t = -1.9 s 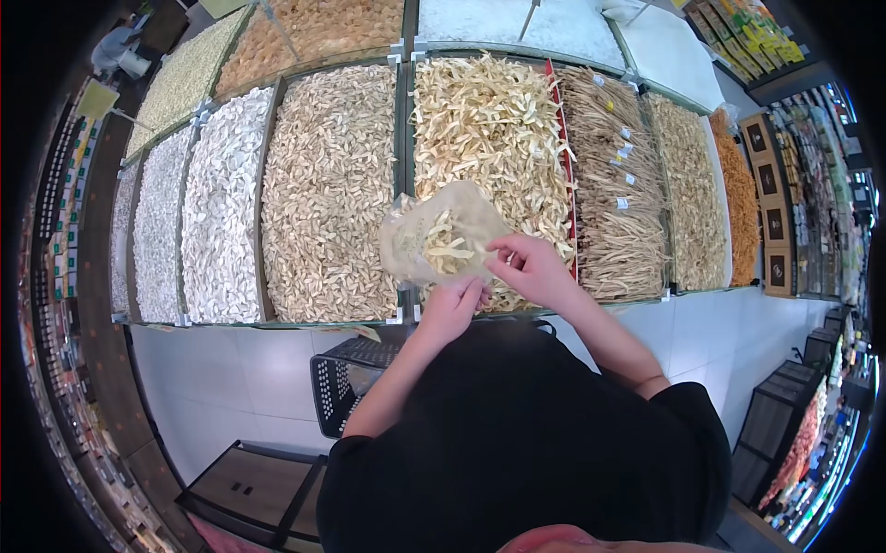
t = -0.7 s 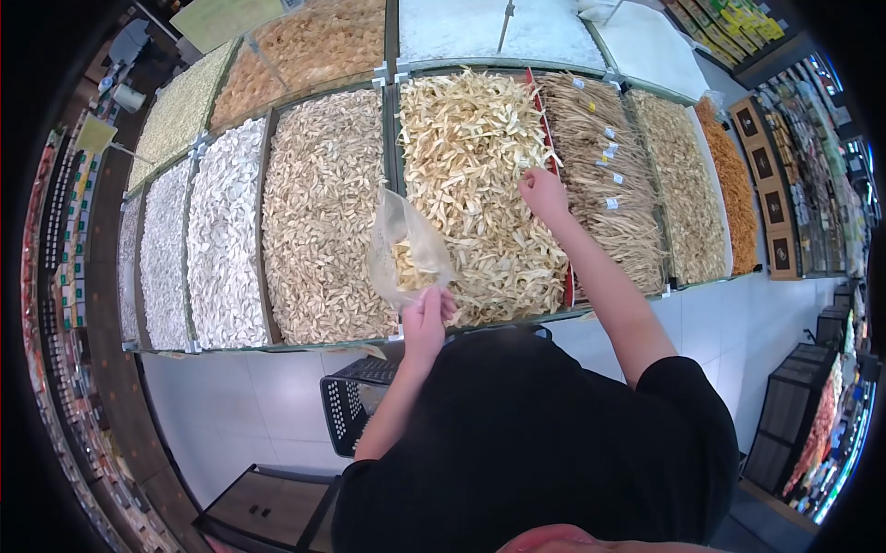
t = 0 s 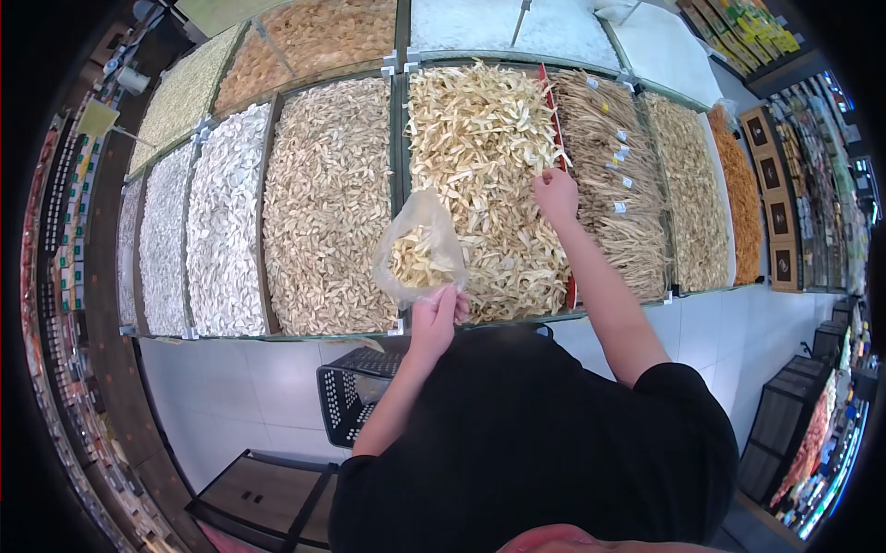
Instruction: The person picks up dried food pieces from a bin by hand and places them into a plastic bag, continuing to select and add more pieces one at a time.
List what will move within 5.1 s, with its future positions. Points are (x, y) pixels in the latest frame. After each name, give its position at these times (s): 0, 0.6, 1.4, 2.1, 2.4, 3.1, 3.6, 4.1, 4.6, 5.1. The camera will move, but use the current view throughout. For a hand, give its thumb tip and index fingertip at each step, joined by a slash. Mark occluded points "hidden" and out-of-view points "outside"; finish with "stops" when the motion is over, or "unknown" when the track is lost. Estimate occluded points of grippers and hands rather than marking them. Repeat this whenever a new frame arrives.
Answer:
clear plastic bag of dried slices: (419, 250) (417, 256) (430, 257) stops
left hand: (450, 287)/(465, 298) (459, 295)/(471, 305) (463, 305)/(477, 314) (470, 299)/(481, 309) stops
right hand: (538, 177)/(542, 177) (459, 285)/(456, 270) (513, 195)/(512, 179) (524, 194)/(528, 187) (541, 222)/(541, 223) (479, 281)/(480, 272) (519, 284)/(518, 276) (512, 240)/(518, 235) (491, 201)/(496, 203) (527, 244)/(526, 242)

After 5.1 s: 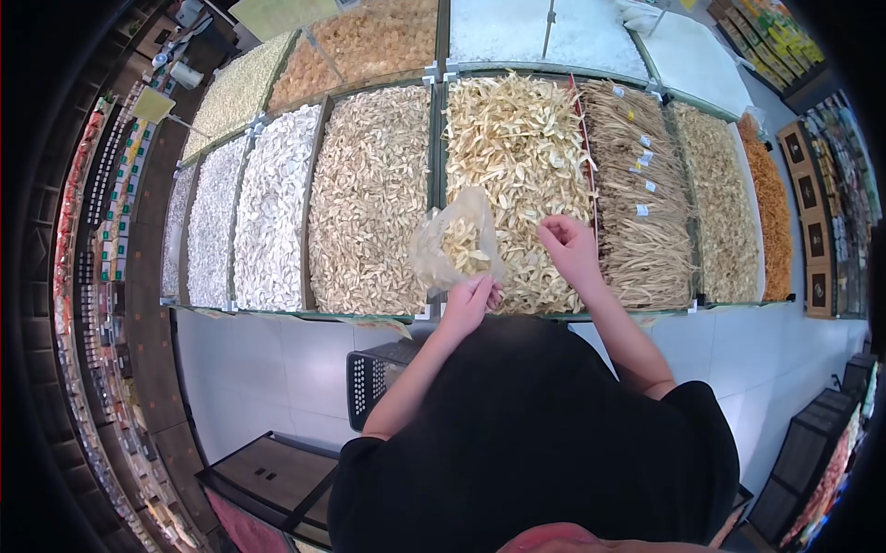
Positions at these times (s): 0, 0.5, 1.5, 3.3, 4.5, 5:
clear plastic bag of dried slices: (457, 245) (458, 243) (456, 243) (455, 240) (432, 225) (464, 219)
left hand: (488, 278)/(499, 290) (489, 281)/(499, 291) (487, 277)/(498, 288) (487, 275)/(496, 288) (436, 251)/(452, 264) (510, 251)/(522, 267)
right hand: (539, 231)/(540, 230) (528, 239)/(534, 226) (551, 220)/(553, 218) (551, 209)/(556, 206) (537, 260)/(540, 249) (484, 255)/(477, 218)

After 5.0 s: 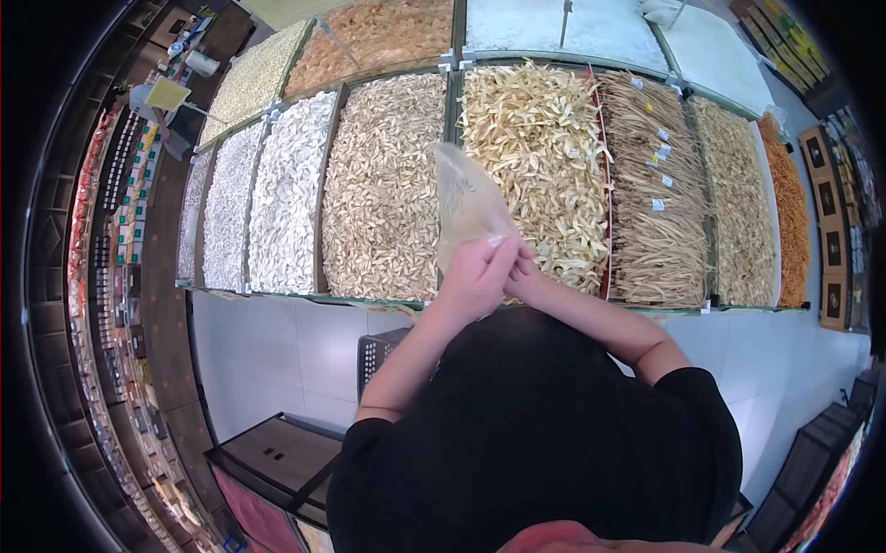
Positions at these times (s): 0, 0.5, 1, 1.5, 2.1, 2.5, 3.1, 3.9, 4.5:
clear plastic bag of dried slices: (469, 207) (504, 209) (477, 233) (459, 246) (427, 238) (414, 224) (417, 229) (462, 232) (475, 229)
left hand: (513, 240)/(526, 258) (438, 276)/(457, 284) (427, 228)/(471, 208) (434, 233)/(469, 220) (398, 226)/(424, 215) (391, 240)/(390, 229) (432, 246)/(441, 261) (462, 270)/(464, 283) (461, 271)/(465, 288)
right hand: (489, 244)/(484, 206) (524, 210)/(512, 198) (496, 251)/(489, 233) (494, 259)/(485, 251) (454, 263)/(453, 256) (440, 243)/(435, 238) (460, 271)/(457, 261) (477, 245)/(483, 248) (576, 241)/(581, 238)

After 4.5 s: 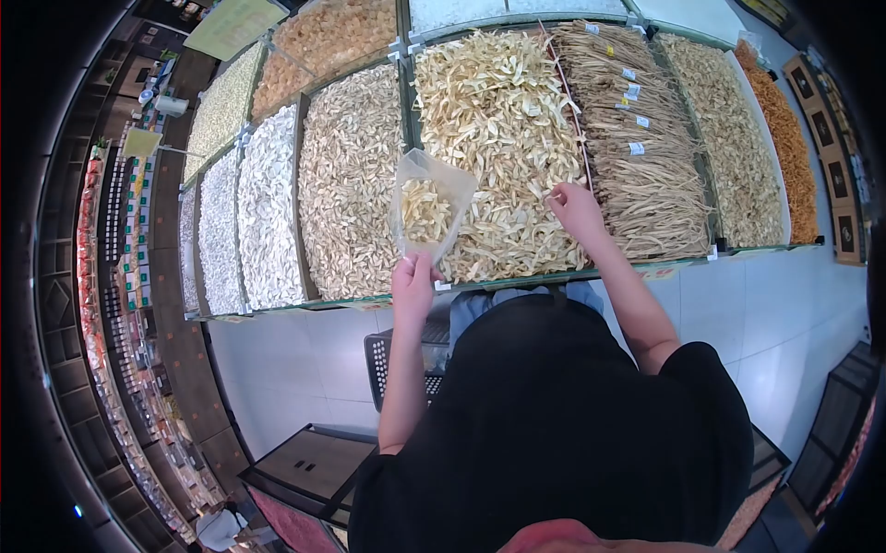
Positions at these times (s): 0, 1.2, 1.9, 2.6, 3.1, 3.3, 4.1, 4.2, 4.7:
pale dried root slice: (545, 194) (482, 160) hidden hidden hidden hidden hidden hidden hidden
left hand: (423, 253)/(431, 270) (442, 247)/(449, 261) (440, 247)/(448, 260) (442, 245)/(451, 260) (442, 240)/(451, 255) stops
right hand: (550, 201)/(556, 197) (496, 185)/(495, 164) (575, 205)/(578, 194) (570, 192)/(573, 190) (470, 188)/(471, 171) (528, 179)/(534, 170) (582, 201)/(588, 201) (581, 196)/(586, 197) (572, 161)/(577, 161)

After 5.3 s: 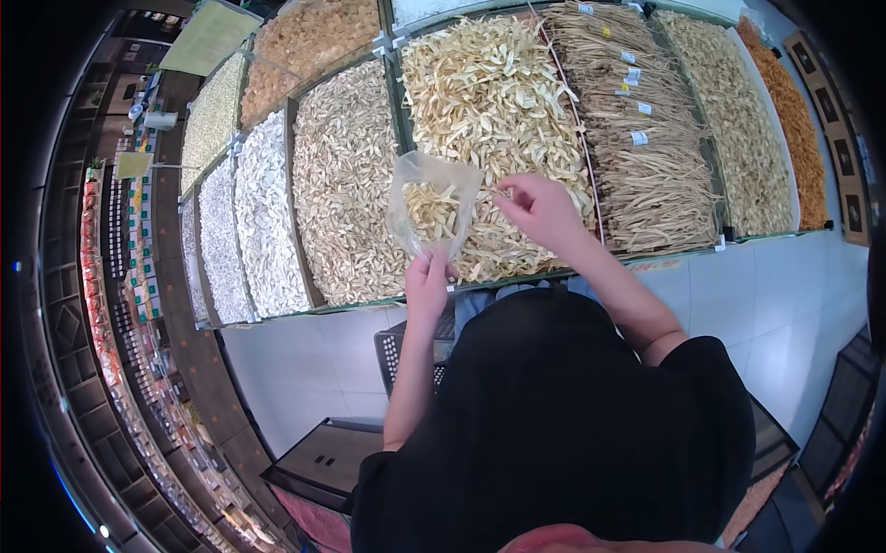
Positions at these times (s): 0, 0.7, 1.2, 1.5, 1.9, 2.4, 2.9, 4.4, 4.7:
right hand: (499, 205)/(502, 189) (561, 188)/(569, 184) (567, 184)/(572, 184) (546, 164)/(552, 156) (489, 199)/(492, 183) (575, 181)/(579, 175) (570, 185)/(577, 181) (545, 165)/(544, 160) (546, 164)/(545, 156)

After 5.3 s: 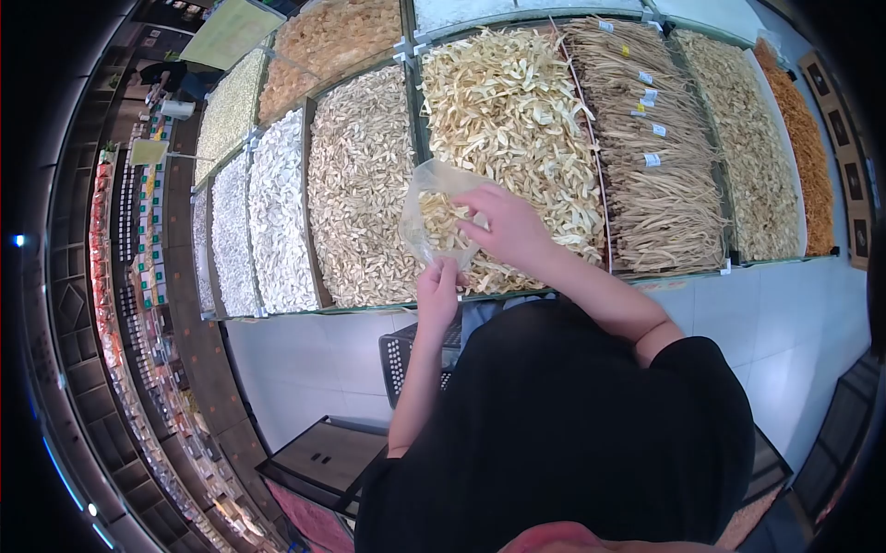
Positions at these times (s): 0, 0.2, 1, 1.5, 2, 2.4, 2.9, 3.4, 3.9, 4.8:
right hand: (461, 223)/(459, 202) (513, 187)/(516, 172) (552, 179)/(558, 184) (494, 203)/(495, 196) (494, 208)/(500, 196) (553, 179)/(556, 169) (546, 171)/(548, 166) (489, 167)/(488, 159) (507, 156)/(513, 144) (513, 145)/(519, 143)

